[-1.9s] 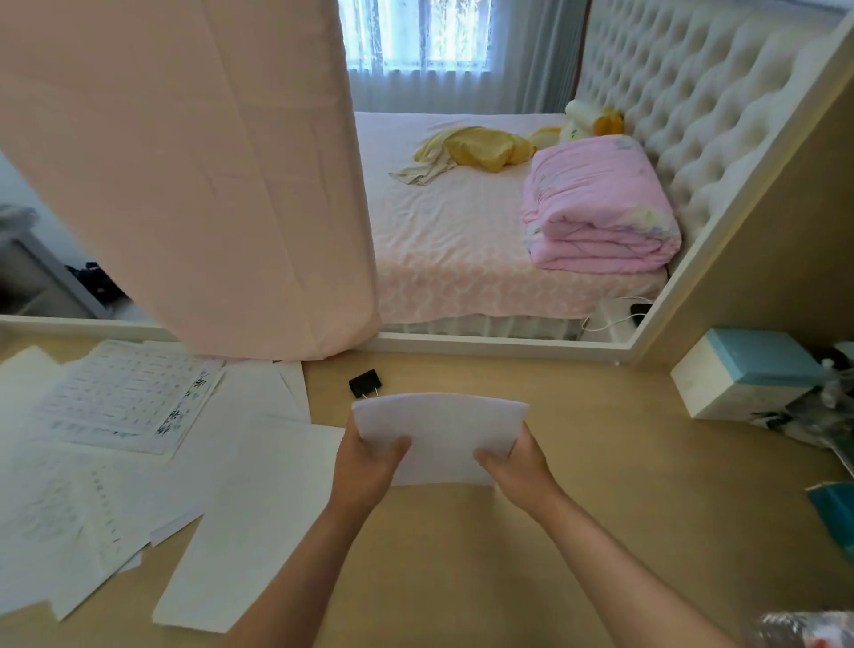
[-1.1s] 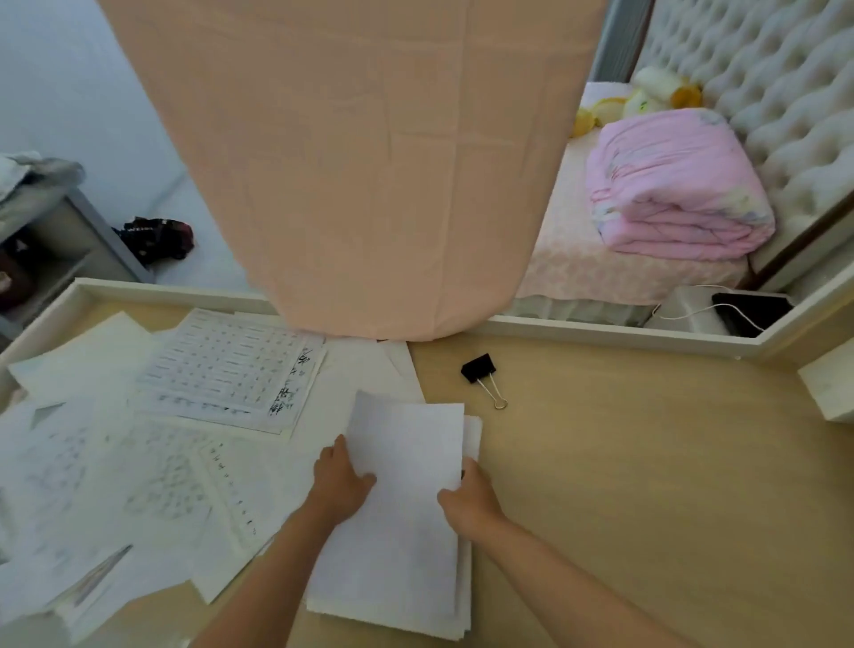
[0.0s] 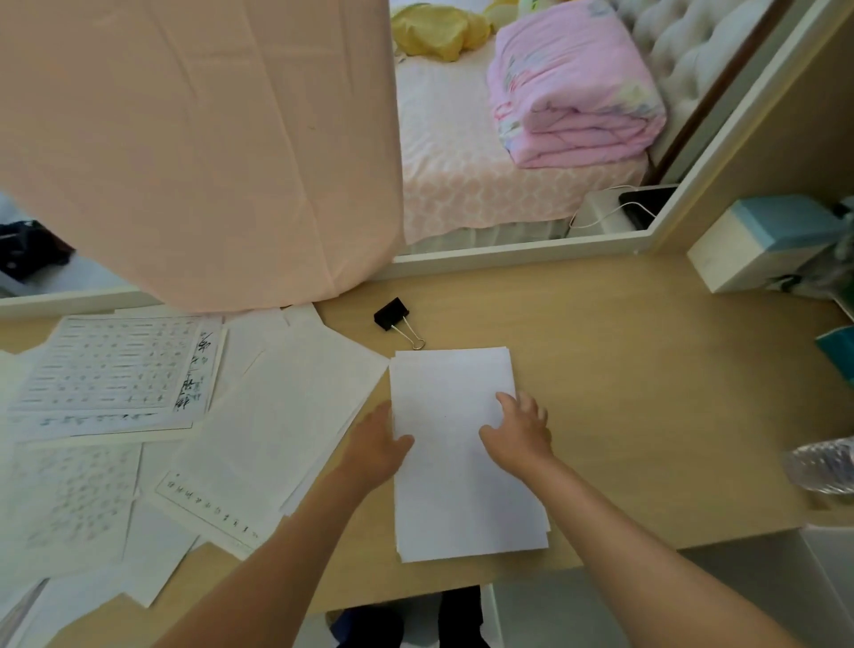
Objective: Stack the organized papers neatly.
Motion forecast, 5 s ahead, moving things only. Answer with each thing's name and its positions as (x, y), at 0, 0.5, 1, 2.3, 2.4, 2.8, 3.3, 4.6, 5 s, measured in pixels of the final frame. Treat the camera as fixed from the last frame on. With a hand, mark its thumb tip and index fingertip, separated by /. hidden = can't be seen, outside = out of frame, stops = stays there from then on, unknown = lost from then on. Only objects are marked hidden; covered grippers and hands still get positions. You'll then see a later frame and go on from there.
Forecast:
sheaf of blank white paper: (460, 452) (419, 432) stops
bundle of white sheets with printed table: (274, 430) (274, 430) (266, 435) (268, 447) (253, 441) (165, 420) (143, 409) (152, 458) (148, 467)
left hand: (415, 434)/(390, 403) (223, 437)/(200, 412) (205, 437)/(192, 436) (206, 408)/(211, 387) (179, 416)/(180, 384) (62, 425)/(61, 418) (56, 423)/(70, 435) (8, 454)/(8, 446) (8, 493)/outside
right hand: (488, 427)/(501, 395) (319, 432)/(327, 402) (271, 466)/(268, 440) (302, 395)/(353, 351) (281, 412)/(295, 386) (179, 362)/(169, 346) (145, 372)/(152, 328) (150, 420)/(155, 406) (166, 432)/(176, 419)

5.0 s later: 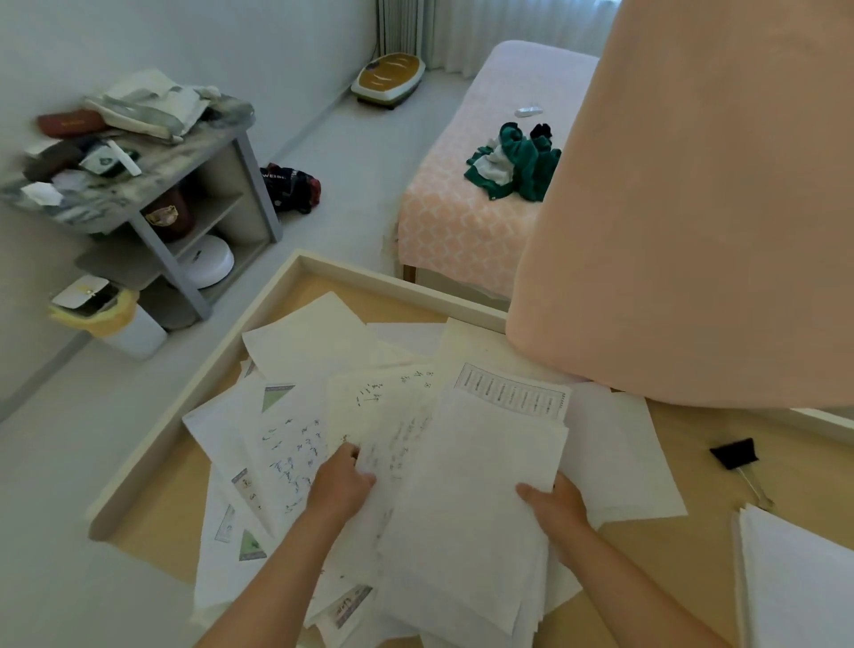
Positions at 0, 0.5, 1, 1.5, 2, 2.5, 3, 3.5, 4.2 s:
bundle of white sheets with printed table: (474, 501) (407, 492) (413, 486) (472, 503) (534, 493) (547, 511) (576, 540) (598, 562) (680, 535)
left hand: (377, 472)/(361, 453) (361, 484)/(359, 466) (374, 486)/(385, 460) (410, 467)/(443, 456) (512, 435)/(515, 401) (536, 459)/(526, 446) (541, 502)/(534, 484) (552, 538)/(553, 513) (632, 504)/(584, 440)
right hand: (520, 484)/(527, 473) (467, 474)/(482, 462) (561, 502)/(567, 495) (642, 475)/(648, 447) (648, 547)/(661, 569) (634, 531)/(661, 531) (650, 546)/(667, 529) (646, 552)/(643, 522) (736, 527)/(757, 487)

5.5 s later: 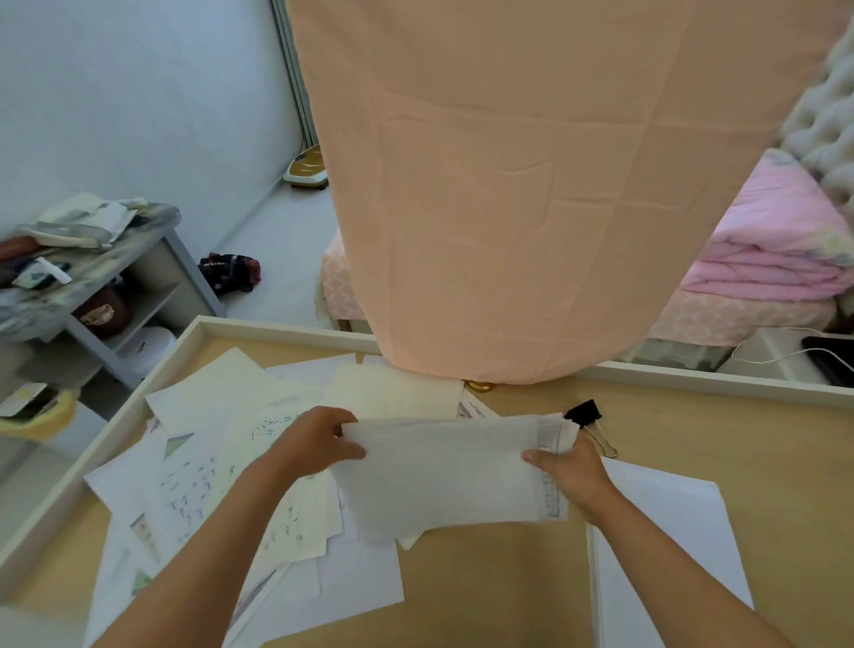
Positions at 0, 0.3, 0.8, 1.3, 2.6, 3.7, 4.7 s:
bundle of white sheets with printed table: (451, 474) (443, 473) (436, 487) (453, 482) (562, 527) (650, 551) (650, 551)
left hand: (362, 451)/(357, 439) (383, 469)/(359, 442) (356, 454)/(363, 453) (420, 446)/(420, 437) (511, 501)/(516, 473) (557, 523)/(536, 494) (232, 511)/(209, 505)
right hand: (524, 456)/(527, 438) (506, 494)/(510, 454) (509, 493)/(507, 466) (485, 454)/(482, 448) (645, 545)/(641, 506) (632, 540)/(613, 517) (296, 491)/(320, 474)

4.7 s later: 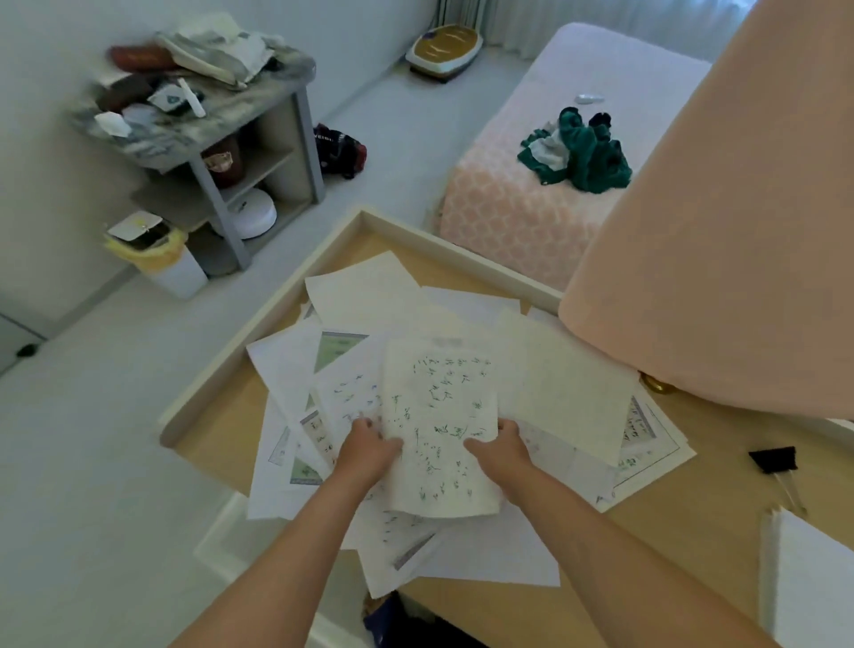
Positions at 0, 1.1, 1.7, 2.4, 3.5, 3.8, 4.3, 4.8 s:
bundle of sheets with green handwriting: (440, 428) (432, 437) (443, 435) (399, 408) (465, 417) (460, 400) (436, 411) (400, 421)
left hand: (403, 438)/(370, 420) (325, 452)/(331, 449) (341, 444)/(337, 460) (336, 374)/(339, 364) (340, 364)/(337, 382) (367, 363)/(339, 377) (385, 401)/(372, 403) (324, 394)/(341, 392)
right hand: (468, 440)/(487, 427) (469, 420)/(470, 411) (489, 401)/(473, 388) (433, 415)/(433, 398) (512, 414)/(512, 401) (502, 405)/(511, 392) (478, 406)/(483, 391) (446, 408)/(438, 397)

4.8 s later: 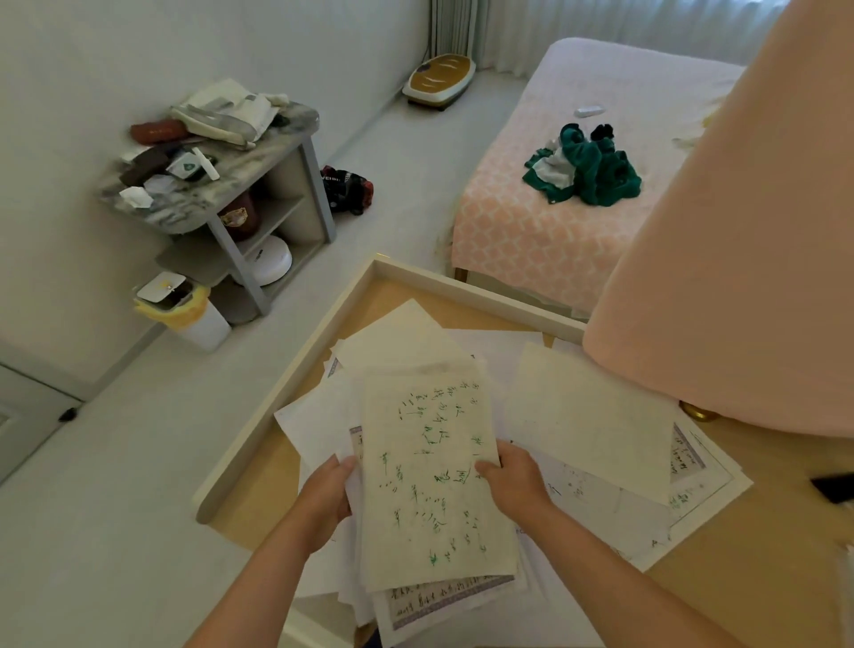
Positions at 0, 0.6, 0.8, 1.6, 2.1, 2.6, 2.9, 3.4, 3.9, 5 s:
bundle of sheets with green handwriting: (432, 478) (496, 486) (460, 477) (414, 486) (424, 471) (422, 478) (416, 494) (415, 495) (446, 471) (739, 565)
cream handwritten sheet with border: (590, 421) (590, 421) (590, 421) (590, 421) (591, 418) (580, 424) (459, 366) (425, 482) (450, 468) (695, 538)
left hand: (354, 458)/(370, 455) (389, 410)/(391, 400) (389, 435)/(364, 411) (372, 452)/(361, 435) (376, 432)/(369, 426) (371, 476)/(366, 464) (354, 435)/(364, 447) (371, 460)/(358, 449) (387, 447)/(397, 409) (676, 463)/(670, 459)
right hand: (478, 463)/(468, 452) (534, 470)/(539, 465) (500, 478)/(526, 463) (462, 492)/(466, 466) (536, 455)/(575, 414) (577, 448)/(577, 409) (478, 382)/(478, 373) (464, 461)/(482, 433) (490, 470)/(496, 448) (781, 559)/(790, 523)

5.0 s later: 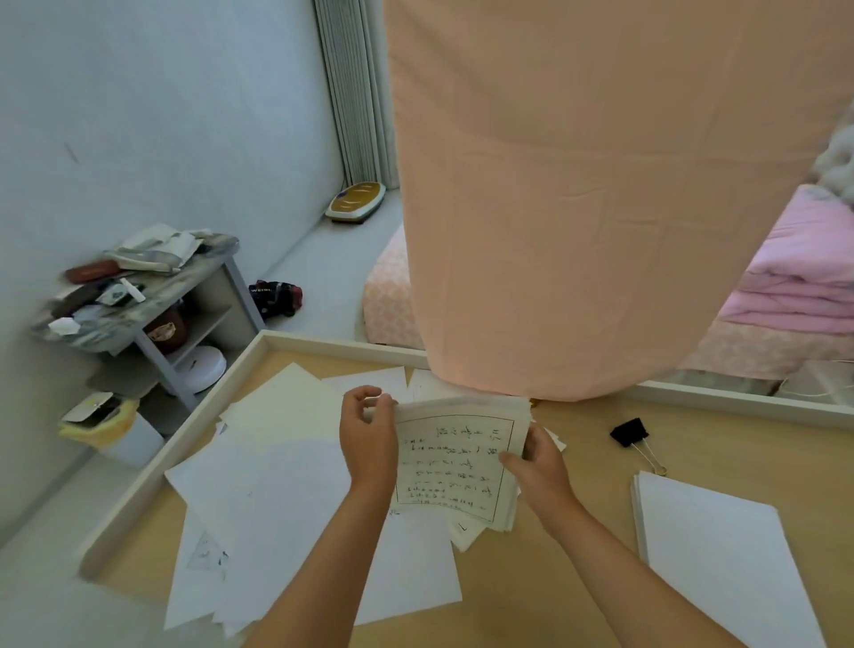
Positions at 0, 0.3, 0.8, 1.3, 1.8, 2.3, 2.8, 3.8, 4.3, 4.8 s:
bundle of sheets with green handwriting: (456, 461) (450, 461) (452, 454) (471, 452) (449, 495) (469, 521) (624, 521) (725, 616) (736, 598) (736, 598)
cream handwritten sheet with border: (456, 465) (449, 463) (446, 454) (463, 451) (442, 495) (466, 522) (628, 521) (727, 609) (739, 597) (739, 597)
thin sheet with pencil diagram: (434, 386) (434, 386) (434, 386) (434, 386) (434, 386) (434, 386) (434, 386) (434, 386) (434, 386) (458, 459)
left hand: (390, 395)/(385, 392) (387, 396)/(385, 394) (403, 443)/(402, 422) (388, 427)/(392, 424) (381, 473)/(374, 465) (443, 470)/(456, 461) (589, 487)/(592, 471) (673, 554)/(631, 519) (466, 470)/(454, 444) (380, 486)/(398, 453)
right hand: (501, 459)/(501, 432) (495, 457)/(492, 424) (489, 452)/(512, 416) (515, 442)/(518, 423) (504, 524)/(504, 484) (533, 496)/(527, 473) (704, 553)/(689, 521) (797, 595)/(809, 561) (512, 485)/(509, 467) (468, 494)/(461, 487)

